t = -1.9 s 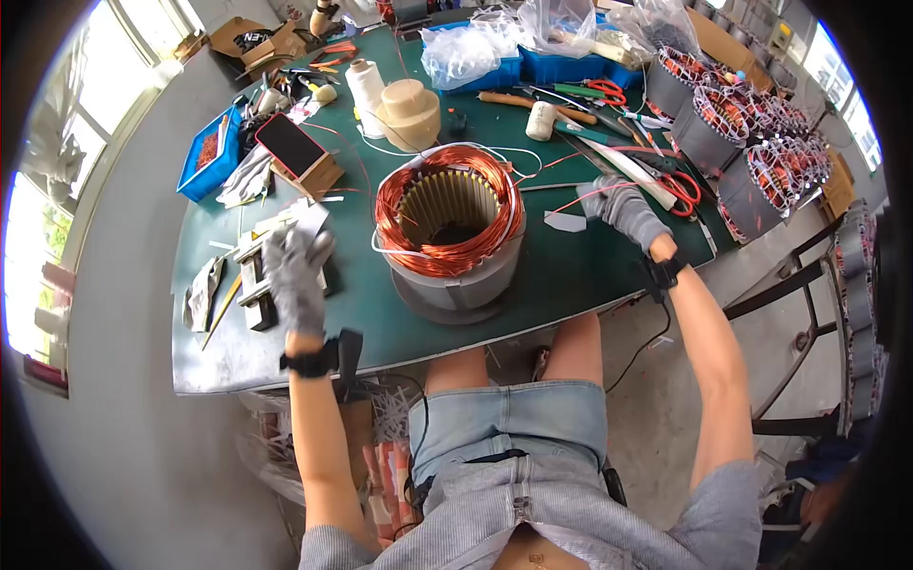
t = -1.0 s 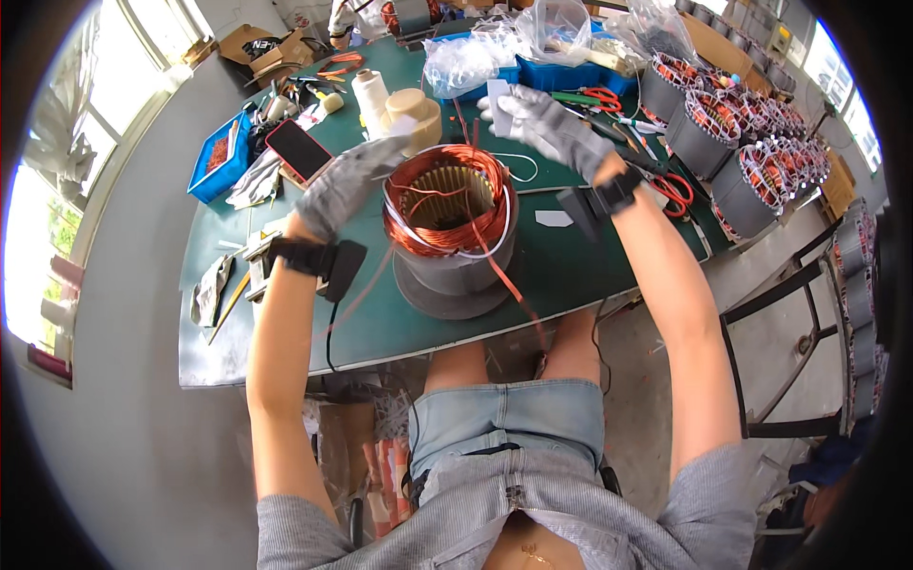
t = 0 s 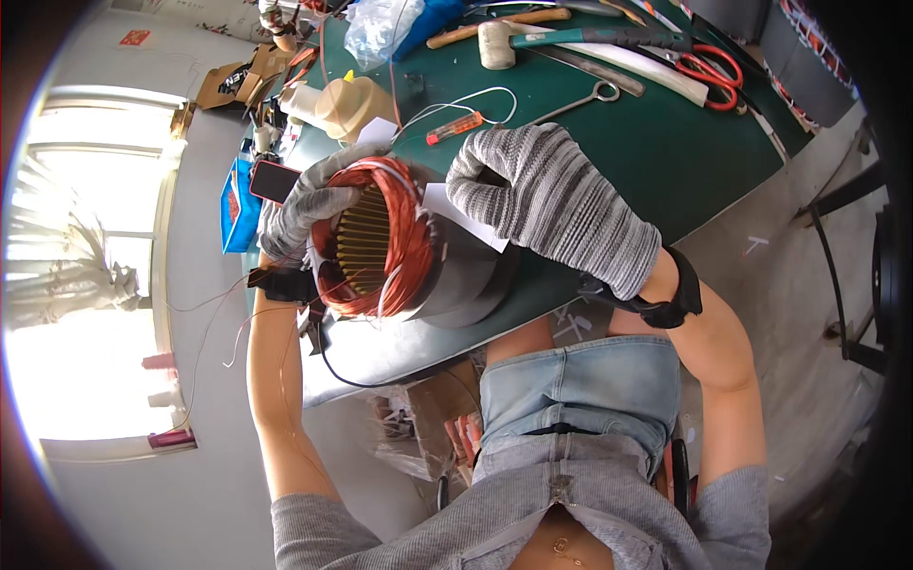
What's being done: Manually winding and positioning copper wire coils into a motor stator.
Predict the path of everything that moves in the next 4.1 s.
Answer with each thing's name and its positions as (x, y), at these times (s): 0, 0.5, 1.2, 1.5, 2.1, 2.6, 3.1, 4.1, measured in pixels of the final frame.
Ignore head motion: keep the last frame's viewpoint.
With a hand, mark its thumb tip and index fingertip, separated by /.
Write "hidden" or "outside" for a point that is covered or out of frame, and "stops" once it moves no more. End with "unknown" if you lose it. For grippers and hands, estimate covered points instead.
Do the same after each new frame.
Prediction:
motor stator with copper coils: (392, 242) (418, 221) (441, 205) (441, 207) (454, 197) (454, 195) (455, 200) (386, 267)
white insulation paper piece: (377, 133) (329, 149) (343, 118) (344, 117) (356, 110) (351, 110) (347, 117) (273, 276)
left hand: (350, 193)/(380, 149) (323, 195)/(346, 151) (330, 157)/(364, 120) (351, 157)/(359, 121) (360, 158)/(371, 126) (363, 147)/(371, 131) (359, 150)/(374, 138) (276, 300)/(251, 273)
right hand: (459, 187)/(478, 178) (404, 130)/(414, 128) (390, 134)/(394, 128) (379, 140)/(376, 130) (382, 131)/(385, 125) (393, 134)/(392, 126) (397, 143)/(395, 134) (268, 258)/(271, 234)

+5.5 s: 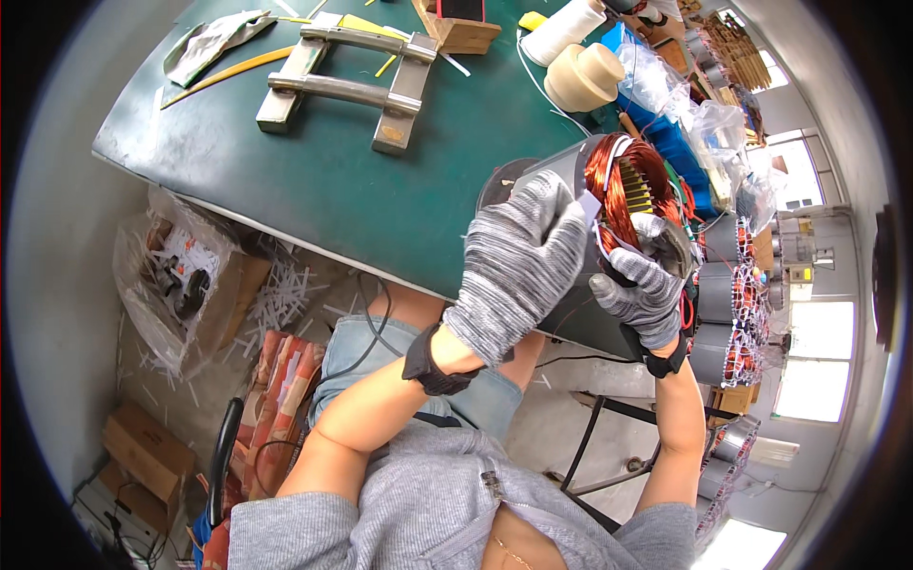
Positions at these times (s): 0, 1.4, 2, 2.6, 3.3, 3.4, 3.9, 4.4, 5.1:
motor stator with copper coils: (606, 199) (602, 200) (617, 200) (635, 203) (604, 215) (597, 211) (594, 218) stops
white insulation paper piece: (586, 208) (583, 181) (598, 181) (611, 163) hidden hidden hidden hidden hidden
left hand: (565, 204)/(562, 210) (572, 191)/(566, 190) (589, 197)/(586, 189) (601, 199)/(598, 193) (594, 118)/(590, 122) (595, 120)/(592, 127) (618, 124)/(615, 131) (602, 121)/(595, 124) (592, 116)/(592, 119)
right hand: (589, 278)/(614, 256) (622, 160)/(618, 134) (616, 163)/(614, 133) (647, 147)/(644, 122) (666, 216)/(664, 185) (649, 175)/(650, 144) (623, 139)/(621, 108) (625, 139)/(627, 123) (636, 135)/(630, 131)

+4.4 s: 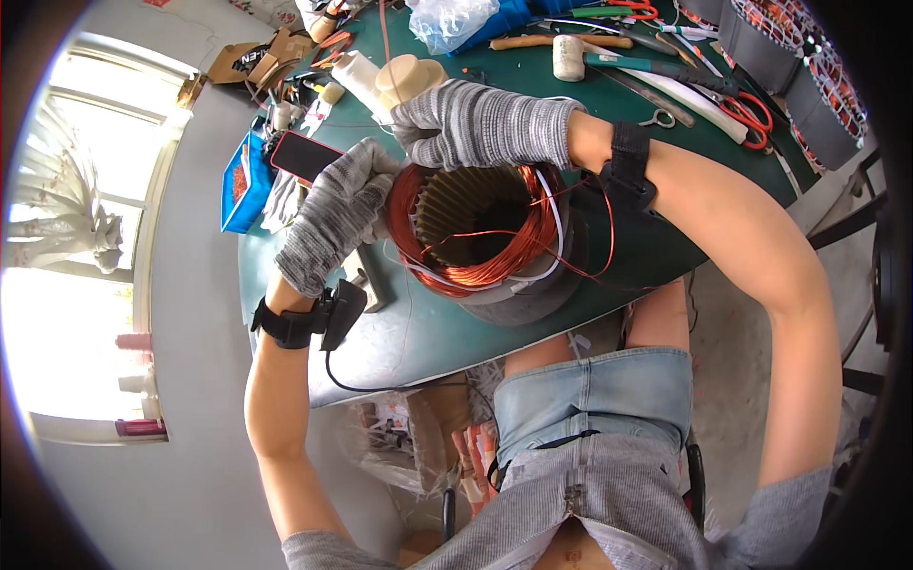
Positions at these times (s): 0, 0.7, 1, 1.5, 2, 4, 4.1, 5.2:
motor stator with copper coils: (481, 235) (476, 236) (479, 234) (481, 215) stops
left hand: (386, 180)/(396, 180) (379, 189)/(388, 183) (384, 194)/(392, 190) (403, 156)/(414, 148) (403, 169)/(412, 156) (422, 454)/(438, 413) (477, 436)/(496, 394) (598, 299)/(588, 235)
right hand: (412, 159)/(406, 140) (405, 152)/(407, 149) (410, 156)/(411, 151) (459, 116)/(454, 114) (439, 125)/(423, 119) (621, 200)/(617, 148) (618, 220)/(617, 162) (681, 118)/(669, 103)

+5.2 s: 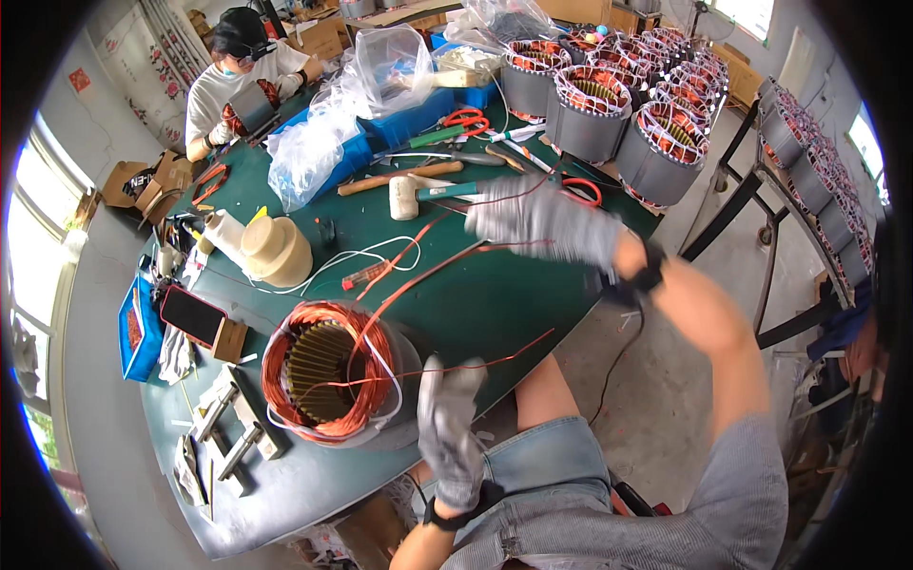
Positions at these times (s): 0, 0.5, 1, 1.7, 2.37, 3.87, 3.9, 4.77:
left hand: (448, 420)/(433, 367) (353, 484)/(340, 475) (358, 481)/(351, 471) (252, 372)/(255, 340) (284, 405)/(285, 381) (287, 304)/(286, 294) (285, 304)/(285, 293) (274, 311)/(286, 317)
right hand: (500, 238)/(489, 227) (497, 128)/(496, 121) (518, 135)/(519, 131) (487, 196)/(479, 182) (472, 296)/(471, 287) (333, 289)/(317, 284) (330, 288)/(318, 283) (351, 259)/(326, 251)

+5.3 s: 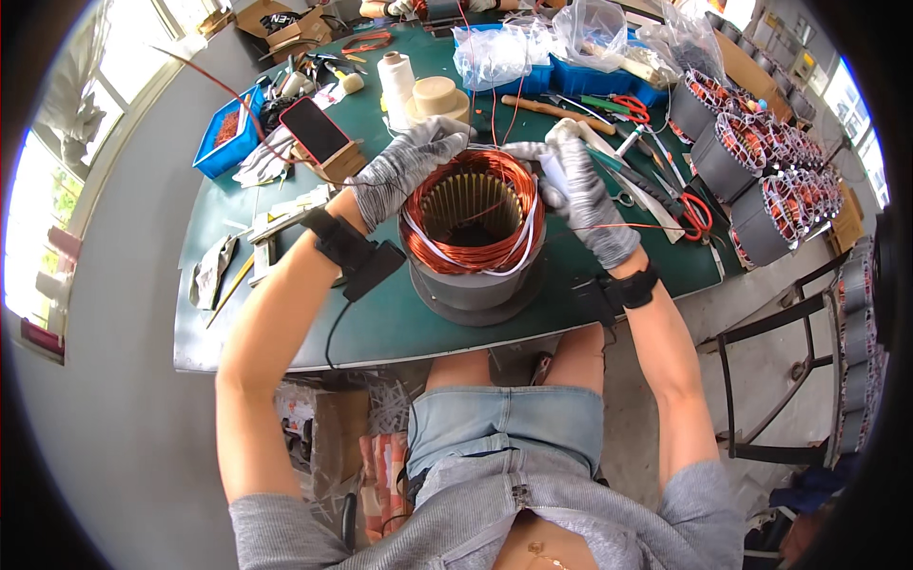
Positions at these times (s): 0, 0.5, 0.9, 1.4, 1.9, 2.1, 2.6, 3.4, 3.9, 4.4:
white insulation paper piece: (553, 174) (557, 171) (554, 188) (519, 164) (480, 141) (481, 147) hidden hidden hidden hidden
left hand: (463, 141)/(474, 144) (502, 153)/(512, 159) (498, 144)/(513, 147) (466, 138)/(485, 148) (460, 141)/(483, 151) (463, 150)/(483, 145) (458, 162)/(487, 141) (453, 163)/(477, 135) (457, 157)/(476, 151) (346, 134)/(399, 127)
right hand: (546, 138)/(516, 154) (564, 166)/(566, 166) (558, 173)/(561, 165) (527, 152)/(526, 144) (503, 138)/(496, 135) (500, 140)/(497, 147) (499, 146)/(491, 140) (515, 152)/(505, 145) (497, 145)/(487, 141) (547, 161)/(527, 151)

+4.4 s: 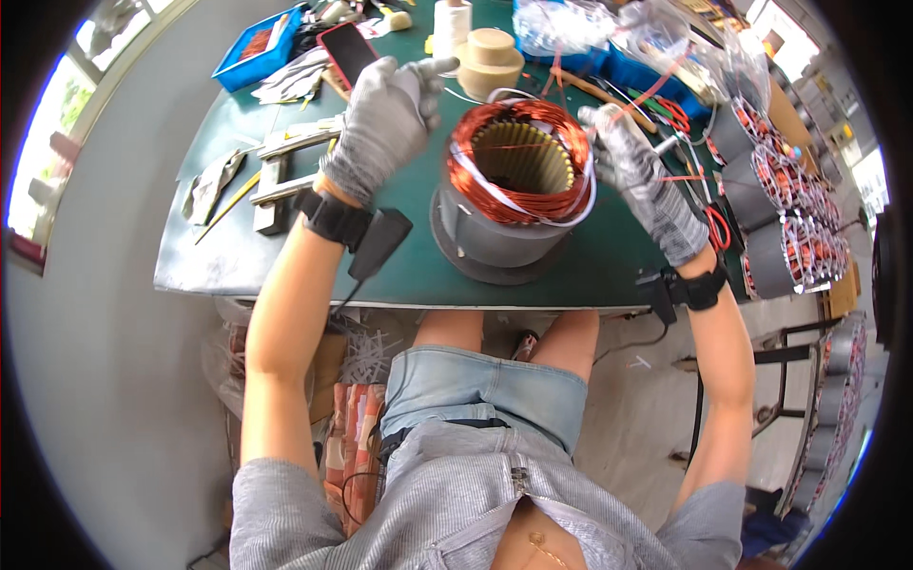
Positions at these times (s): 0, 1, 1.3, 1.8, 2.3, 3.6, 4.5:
motor stator with copper coils: (516, 178) (511, 178) (511, 178) (526, 177) (527, 175) (513, 180) (489, 193)
white insulation paper piece: (409, 88) (410, 184) (424, 214) (468, 148) (461, 145) hidden hidden
left hand: (402, 55)/(457, 63) (393, 181)/(398, 175) (411, 210)/(417, 207) (451, 160)/(452, 142) (440, 146)/(444, 133) (452, 114)/(447, 115) (445, 117)/(447, 120)
right hand: (602, 135)/(582, 120) (577, 234)/(577, 205) (557, 180)/(568, 150) (572, 212)/(573, 198) (568, 214)/(572, 210) (782, 173)/(781, 147) (510, 114)/(503, 103)

